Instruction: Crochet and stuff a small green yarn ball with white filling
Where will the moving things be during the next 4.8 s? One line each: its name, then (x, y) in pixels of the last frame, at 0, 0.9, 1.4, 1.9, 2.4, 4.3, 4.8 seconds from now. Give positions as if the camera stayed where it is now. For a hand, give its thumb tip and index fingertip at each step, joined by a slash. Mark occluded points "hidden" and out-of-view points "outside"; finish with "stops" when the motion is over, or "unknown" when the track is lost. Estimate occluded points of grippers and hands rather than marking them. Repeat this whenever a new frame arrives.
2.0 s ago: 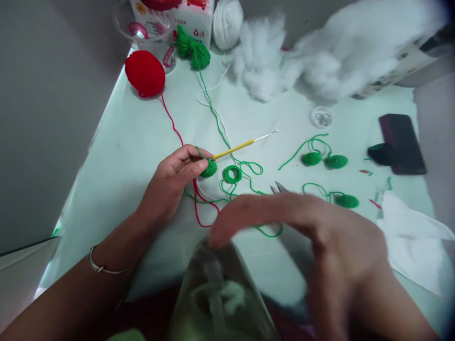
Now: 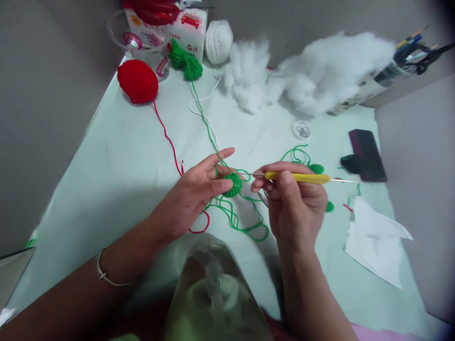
small green crochet ball: (232, 185) (232, 187) (230, 189) (232, 190) (231, 188) (225, 187) (218, 180)
yellow-handled crochet hook: (297, 177) (262, 216) (312, 182) (283, 188) (277, 204) (261, 173) (250, 163)
translucent green water bottle: (215, 294) (215, 294) (215, 294) (215, 294) (215, 294) (215, 294) (207, 320)
left hand: (235, 179)/(235, 151) (241, 188)/(227, 148) (231, 177)/(233, 156) (240, 183)/(231, 149) (242, 188)/(223, 145) (229, 173)/(225, 179) (222, 165)/(218, 170)
right hand: (276, 173)/(265, 172) (244, 188)/(233, 179) (282, 175)/(272, 176) (254, 182)/(249, 179) (249, 186)/(242, 180) (260, 203)/(257, 208) unknown

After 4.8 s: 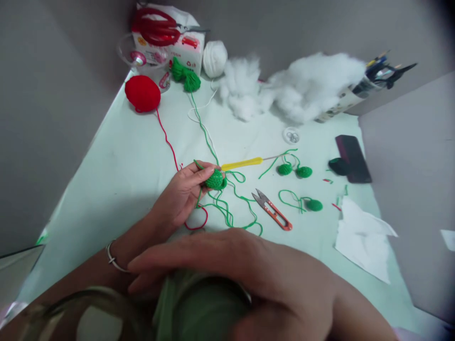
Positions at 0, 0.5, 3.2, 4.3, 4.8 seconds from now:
small green crochet ball: (214, 179) (213, 178) (194, 171) (202, 180) hidden
yellow-handled crochet hook: (242, 164) (239, 164) (215, 157) (231, 163) hidden
translucent green water bottle: (201, 307) (184, 339) (421, 86) stops
black phone with red edge: (353, 159) (353, 159) (357, 157) (423, 119) (415, 120)
left hand: (217, 165)/(214, 171) (217, 169)/(210, 169) (200, 164)/(189, 160) (207, 171)/(198, 164) unknown

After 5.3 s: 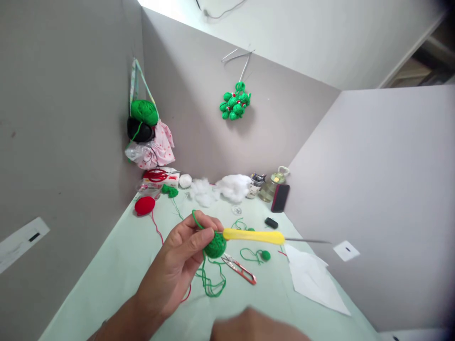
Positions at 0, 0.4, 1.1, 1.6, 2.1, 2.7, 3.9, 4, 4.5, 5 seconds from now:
small green crochet ball: (215, 245) (219, 242) (215, 217) (246, 217) (230, 225) (226, 219) (217, 219) (217, 217) (214, 214) (215, 218)
yellow-handled crochet hook: (253, 236) (258, 246) (237, 212) (251, 204) (242, 208) (243, 208) (246, 212) (245, 213) (244, 222) (243, 215)
left hand: (213, 226)/(209, 231) (219, 232)/(218, 231) (219, 220)/(210, 204) (169, 209)/(175, 204) (190, 200)/(188, 196) unknown

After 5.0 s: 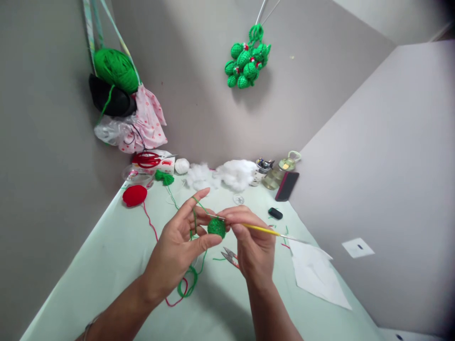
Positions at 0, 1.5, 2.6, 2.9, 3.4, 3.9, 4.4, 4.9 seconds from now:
small green crochet ball: (217, 228) (212, 228) (206, 226) (201, 220) (204, 222) (206, 224) (206, 229) (204, 230)
yellow-handled crochet hook: (257, 228) (242, 216) (238, 219) (232, 223) (231, 218) (244, 229) (245, 222) (241, 238)
left hand: (222, 230)/(206, 189) (219, 232)/(210, 197) (213, 230)/(197, 189) (206, 223)/(193, 186) (211, 224)/(198, 192) (208, 226)/(198, 189) (209, 231)/(194, 183) (209, 233)/(196, 188)
right hand: (233, 223)/(226, 221) (226, 211)/(219, 211) (223, 215)/(216, 214) (209, 222)/(208, 218) (211, 215)/(211, 217) (221, 220)/(213, 220) (231, 219)/(219, 221) (219, 228)/(208, 226)

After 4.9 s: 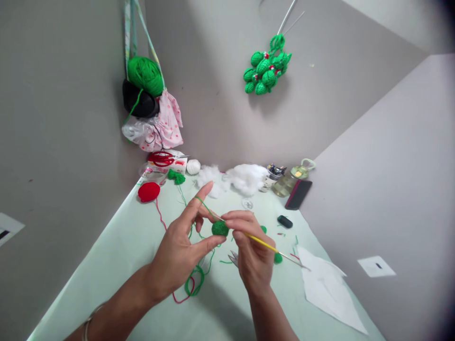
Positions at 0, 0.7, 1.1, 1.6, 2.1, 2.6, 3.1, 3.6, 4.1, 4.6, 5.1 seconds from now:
small green crochet ball: (220, 229) (217, 225) (219, 231) (223, 234) (226, 237) (223, 239) (216, 239) (217, 241) (215, 245) (219, 244) (221, 248)
yellow-handled crochet hook: (258, 241) (255, 251) (248, 284) (264, 228) (264, 262) (264, 239) (261, 254) (264, 239) (266, 236) (252, 266) (263, 241)
left hand: (223, 233)/(213, 189) (221, 228)/(203, 180) (225, 236)/(211, 183) (225, 232)/(216, 189) (225, 224)/(222, 199) (223, 228)/(222, 197) (217, 219)/(226, 208) (221, 225)/(223, 197) (220, 225)/(223, 199) (226, 227)/(222, 200) (227, 231)/(225, 202)
right hand: (235, 229)/(225, 226) (230, 231)/(221, 225) (232, 251)/(224, 244) (245, 225)/(237, 224) (241, 236)/(233, 227) (245, 227)/(234, 225) (238, 235)/(229, 228) (239, 231)/(230, 229) (243, 232)/(235, 230) (232, 237)/(224, 232) (243, 230)/(233, 229)

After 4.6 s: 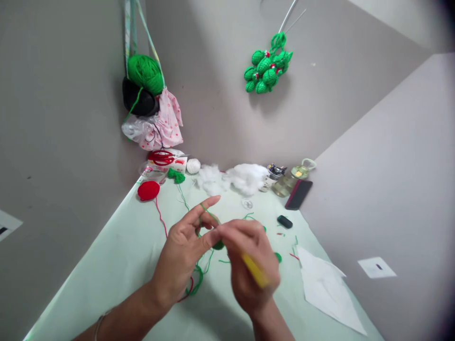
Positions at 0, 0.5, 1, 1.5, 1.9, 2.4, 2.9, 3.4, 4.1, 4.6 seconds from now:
small green crochet ball: (218, 242) (219, 247) (212, 247) (222, 253) (215, 255) (216, 247) (212, 242) (208, 246) (219, 255) (205, 245)
yellow-handled crochet hook: (250, 265) (262, 240) (275, 229) (267, 230) (242, 266) (263, 242) (264, 231) (273, 224) (261, 229) (276, 227)
left hand: (225, 226)/(221, 199) (226, 229)/(224, 201) (221, 223)/(224, 203) (228, 231)/(228, 206) (225, 222)/(226, 204) (225, 223)/(222, 199) (224, 225)/(221, 198) (223, 224)/(226, 203) stops
right hand: (231, 236)/(222, 230) (242, 229)/(232, 228) (252, 227)/(241, 226) (252, 225)/(242, 225) (232, 237)/(222, 228) (239, 230)/(230, 228) (244, 226)/(235, 225) (256, 223)/(247, 225) (240, 224)/(231, 223) (254, 225)/(246, 225)

